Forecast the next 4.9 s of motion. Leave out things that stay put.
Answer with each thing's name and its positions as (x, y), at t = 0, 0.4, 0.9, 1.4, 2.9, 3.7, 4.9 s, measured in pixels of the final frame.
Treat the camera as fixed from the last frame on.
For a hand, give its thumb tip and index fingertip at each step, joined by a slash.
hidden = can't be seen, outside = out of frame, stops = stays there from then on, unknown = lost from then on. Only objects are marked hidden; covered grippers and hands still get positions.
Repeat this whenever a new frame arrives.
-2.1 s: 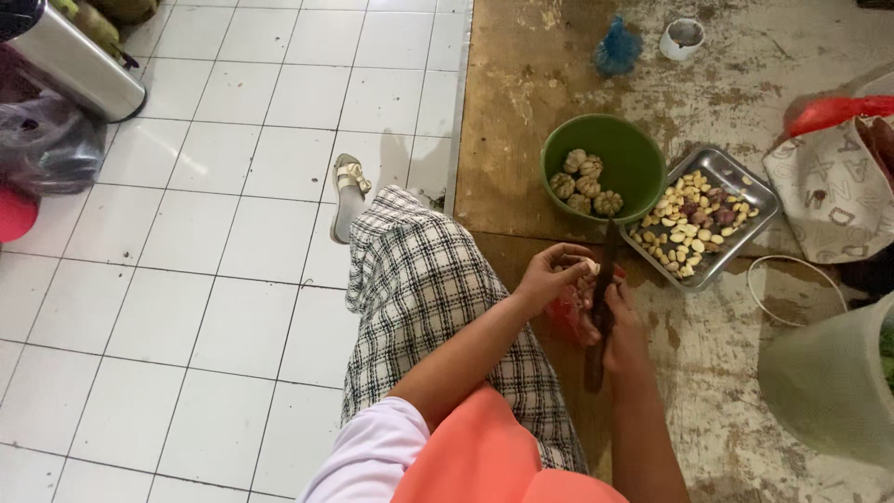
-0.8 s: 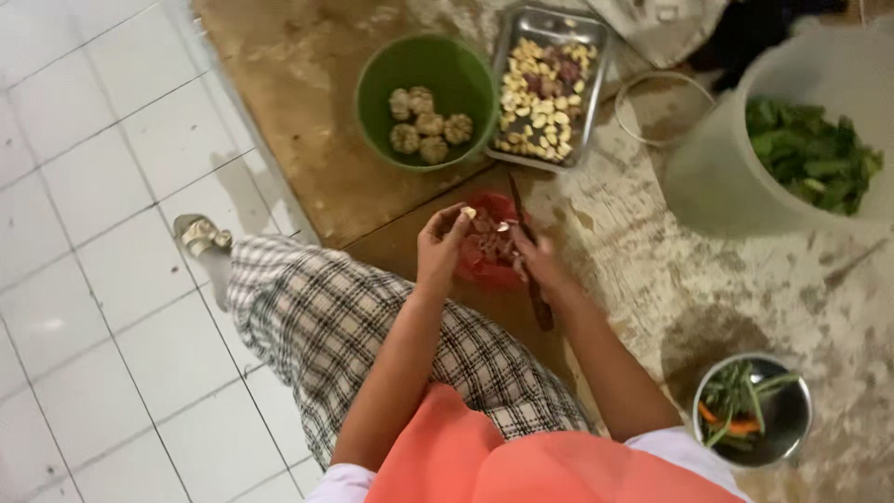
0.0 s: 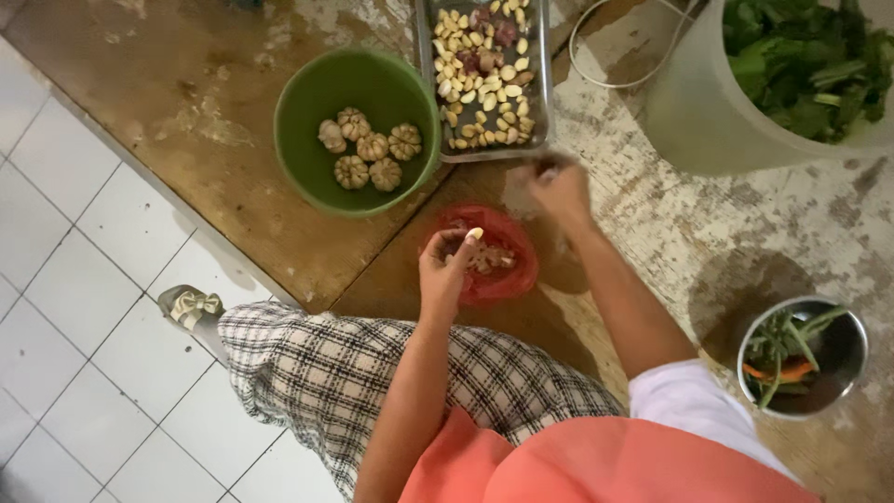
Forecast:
dark kitchen knife with wooden handle: (542, 172) (552, 135) (569, 178) (517, 165) (471, 293) (458, 287) (483, 290)
garlic clove: (475, 233) (472, 233) hidden hidden (449, 260) (434, 251) (451, 262)
steel tray of peeled garlic: (485, 70) (489, 84) (506, 120) (510, 126) (508, 133) stops
left hand: (469, 238)/(467, 236) (466, 235)/(463, 233) (464, 206)/(468, 198) (440, 256)/(448, 251) (441, 262)/(446, 257) (430, 255)/(434, 241) (454, 272)/(449, 254)
right hand: (521, 175)/(528, 169) (540, 153)/(559, 133) (555, 188)/(564, 173) (527, 203)/(534, 188) (458, 285)/(444, 259) (450, 295)/(438, 261) (476, 271)/(466, 274)

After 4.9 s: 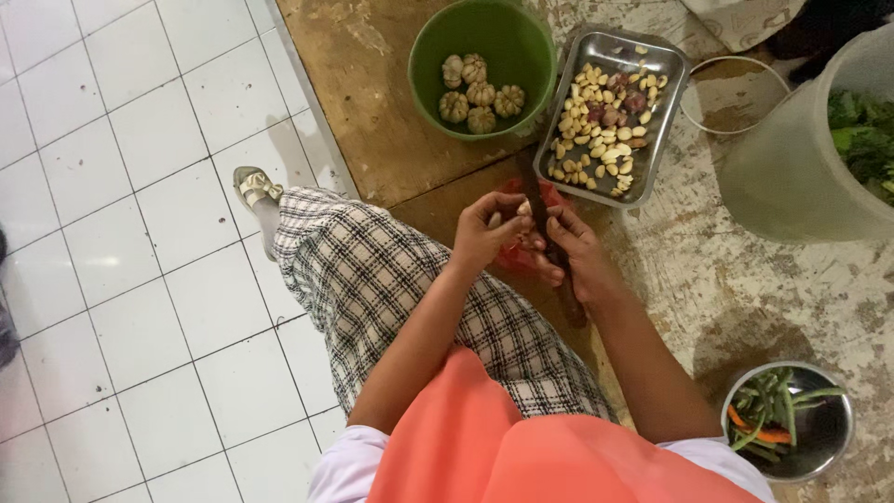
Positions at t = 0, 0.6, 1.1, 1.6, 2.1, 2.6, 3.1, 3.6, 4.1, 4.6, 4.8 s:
dark kitchen knife with wooden handle: (549, 238) (570, 220) (537, 235) (540, 247) (534, 241) (528, 239) (541, 248) (542, 253) (553, 268) (538, 271) (534, 272)
left hand: (524, 218)/(524, 201) (509, 199)/(512, 188) (505, 204)/(509, 202) (508, 204)/(512, 199) (507, 202)/(511, 200) (506, 202)/(507, 200) (508, 203)/(516, 190) (510, 209)/(512, 190) (505, 212)/(510, 197) stops
right hand: (551, 217)/(538, 219) (549, 224)/(553, 221) (526, 222)/(523, 194) (533, 215)/(523, 213) (528, 225)/(523, 207) (520, 219)/(516, 210) (538, 209)/(527, 211) (540, 216)/(528, 213) (544, 232)/(533, 229) (531, 235)/(521, 212) (524, 235)/(518, 216)

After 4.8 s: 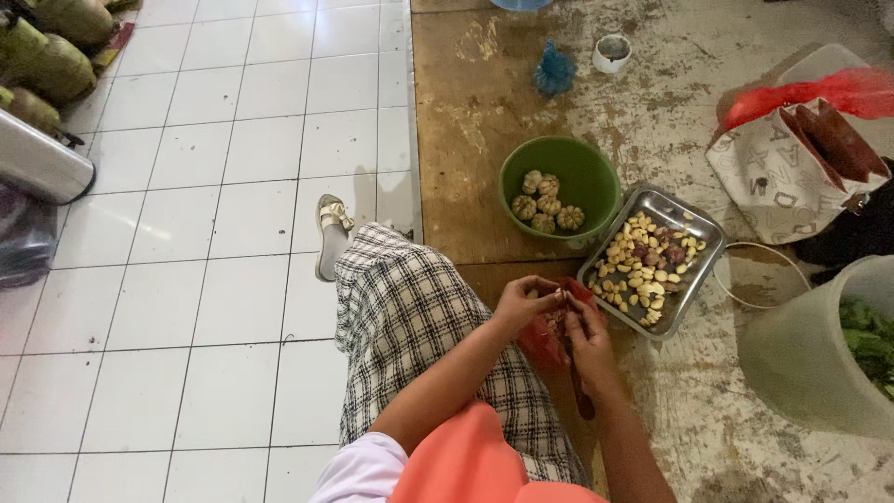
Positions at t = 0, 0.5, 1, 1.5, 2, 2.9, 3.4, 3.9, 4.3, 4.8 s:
dark kitchen knife with wooden handle: (570, 348) (574, 347) (582, 353) (585, 344) (584, 340) (606, 342) (605, 321) (585, 321) (585, 329) (594, 322)
left hand: (558, 294)/(558, 288) (559, 293)/(558, 288) (563, 302)/(566, 295) (568, 296)/(567, 291) (566, 295)/(565, 294) (550, 275)/(559, 274) (559, 288)/(566, 286) stops
right hand: (570, 312)/(567, 295) (577, 311)/(567, 298) (577, 315)/(568, 303) (593, 312)/(585, 299) (590, 312)/(578, 301) (608, 310)/(595, 297) (581, 312)/(589, 315) (582, 303)/(578, 288) (593, 306)/(578, 300) (606, 306)/(587, 297)

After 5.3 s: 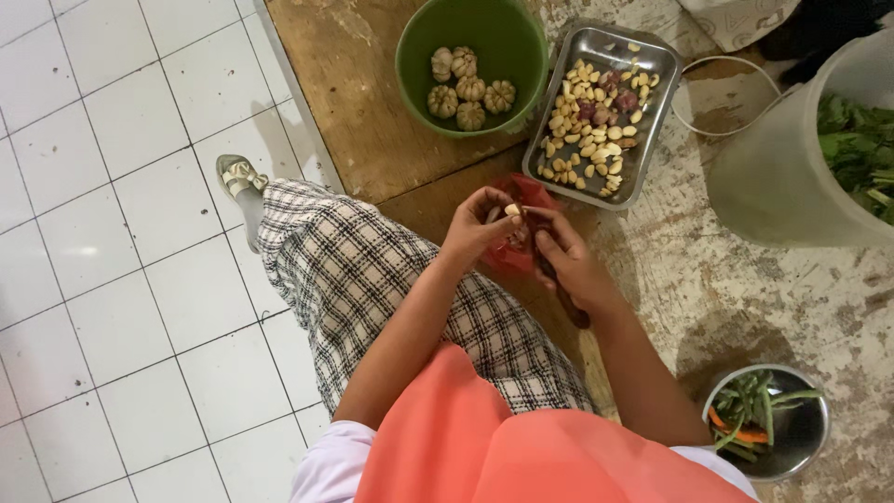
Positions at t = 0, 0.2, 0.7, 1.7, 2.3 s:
dark kitchen knife with wooden handle: (546, 260) (545, 261) (548, 251) (540, 257) (551, 222)
left hand: (518, 217)/(510, 205) (517, 217)/(508, 207) (511, 212)/(510, 201) (508, 205)/(511, 192) (495, 196)/(496, 203)

